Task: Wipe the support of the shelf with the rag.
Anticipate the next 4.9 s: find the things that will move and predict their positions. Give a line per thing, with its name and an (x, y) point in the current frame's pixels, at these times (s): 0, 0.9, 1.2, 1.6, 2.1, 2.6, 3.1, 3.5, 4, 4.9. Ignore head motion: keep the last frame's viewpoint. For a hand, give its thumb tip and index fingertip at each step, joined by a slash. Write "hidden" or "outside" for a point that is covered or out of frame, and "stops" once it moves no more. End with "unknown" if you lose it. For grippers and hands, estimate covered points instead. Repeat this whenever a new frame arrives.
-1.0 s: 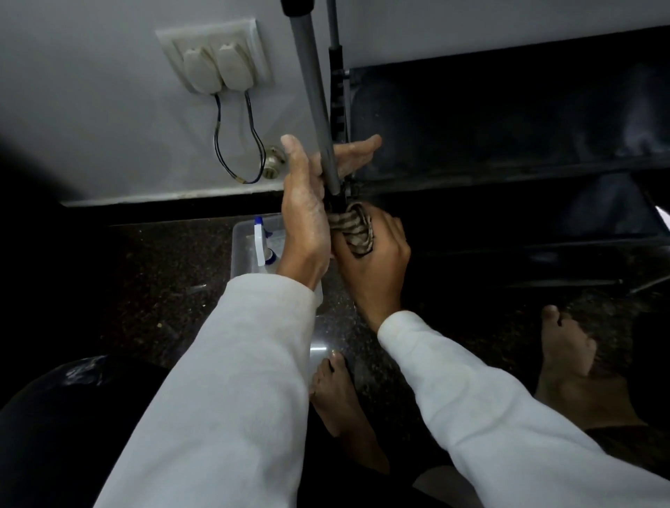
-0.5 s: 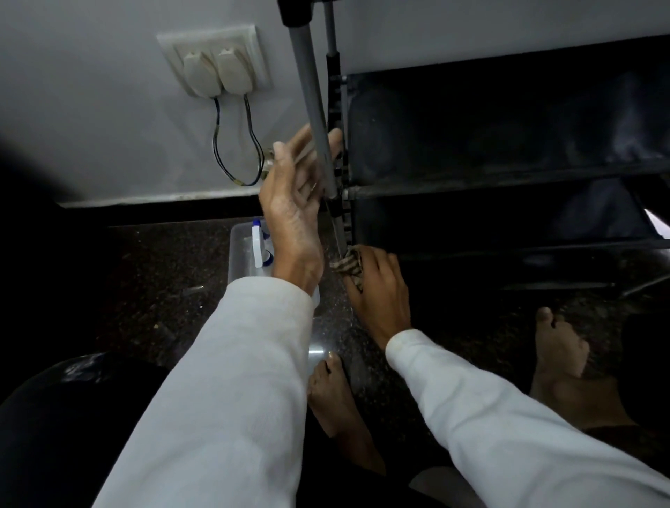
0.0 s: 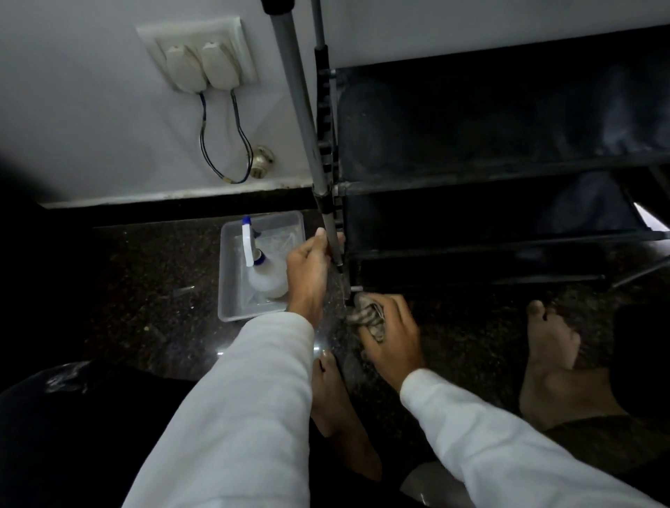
striped rag: (366, 316) (340, 292) (346, 294) (369, 287) (349, 276) (354, 281) (346, 287) (370, 292) (352, 293) (348, 281)
left hand: (322, 234)/(344, 238) (331, 236)/(342, 247) (324, 231)/(343, 244) (321, 229)/(344, 251) (331, 242)/(339, 247) (328, 240)/(332, 239) (325, 246)/(327, 251) (313, 262)/(334, 263) (311, 256)/(330, 256) (312, 246)/(331, 247)
right hand: (361, 322)/(365, 298) (343, 297)/(340, 274) (356, 302)/(345, 273) (370, 297)/(369, 271) (338, 278)/(356, 270) (348, 285)/(357, 274) (350, 288)/(342, 269) (379, 302)/(374, 283) (350, 303)/(353, 288) (336, 286)/(345, 269)

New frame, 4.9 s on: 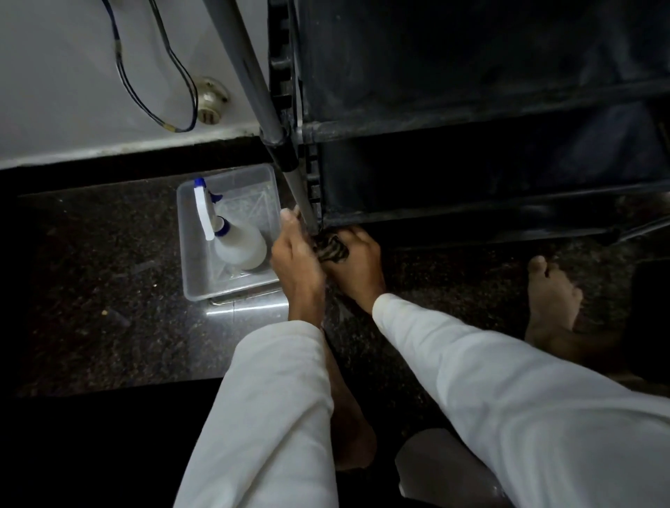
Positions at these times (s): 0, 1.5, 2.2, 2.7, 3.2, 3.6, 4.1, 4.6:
striped rag: (331, 248) hidden (440, 246) (526, 246) (436, 284) (366, 314) (186, 234) (166, 107)
left hand: (283, 213)/(308, 211) (280, 224)/(297, 217) (296, 237)/(310, 230) (395, 260)/(405, 263) (426, 274)/(437, 282) (358, 300)/(358, 315) (135, 240)/(179, 240) (134, 112)/(147, 106)

